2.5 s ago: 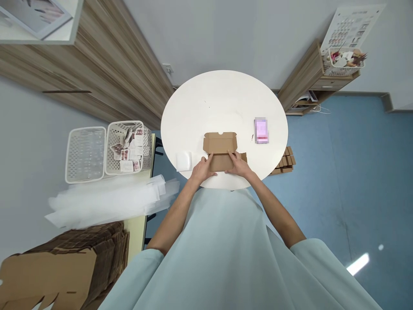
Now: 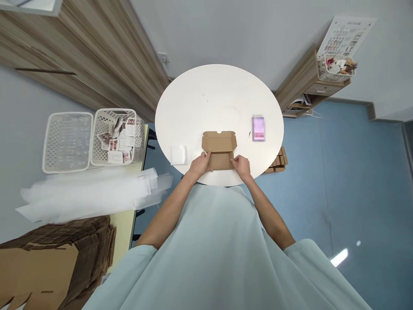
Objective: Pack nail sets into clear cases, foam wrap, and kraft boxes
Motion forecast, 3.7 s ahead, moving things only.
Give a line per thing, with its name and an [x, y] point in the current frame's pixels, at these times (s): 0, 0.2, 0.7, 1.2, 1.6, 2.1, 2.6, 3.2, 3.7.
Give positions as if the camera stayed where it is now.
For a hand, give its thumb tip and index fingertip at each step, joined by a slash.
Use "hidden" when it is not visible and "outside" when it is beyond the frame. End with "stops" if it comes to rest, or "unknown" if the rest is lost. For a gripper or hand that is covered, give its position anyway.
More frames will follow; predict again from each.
white foam-wrapped packet: [179, 155] [179, 155] [179, 155] [179, 155] [179, 155] [193, 149] [218, 145] [218, 156] [217, 157]
left hand: [211, 170]/[211, 150] [212, 170]/[211, 150] [208, 164]/[207, 163] [196, 156]/[194, 155] [181, 157]/[173, 159] [191, 150]/[182, 153] [214, 147]/[208, 146] [213, 161]/[212, 156] [212, 161]/[214, 159]
right hand: [232, 160]/[233, 162] [234, 160]/[233, 163] [235, 160]/[235, 163] [234, 157]/[236, 161] [239, 158]/[239, 161] [227, 153]/[226, 155] [221, 149]/[222, 150] [224, 159]/[223, 156] [222, 160]/[222, 159]

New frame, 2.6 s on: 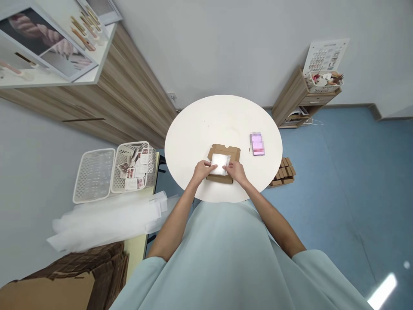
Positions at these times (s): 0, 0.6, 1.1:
white foam-wrapped packet: [220, 164] [221, 174] [221, 174]
left hand: [216, 166]/[211, 166] [217, 178]/[216, 174] [216, 179]/[218, 176]
right hand: [223, 167]/[224, 168] [227, 176]/[227, 173] [226, 177]/[226, 176]

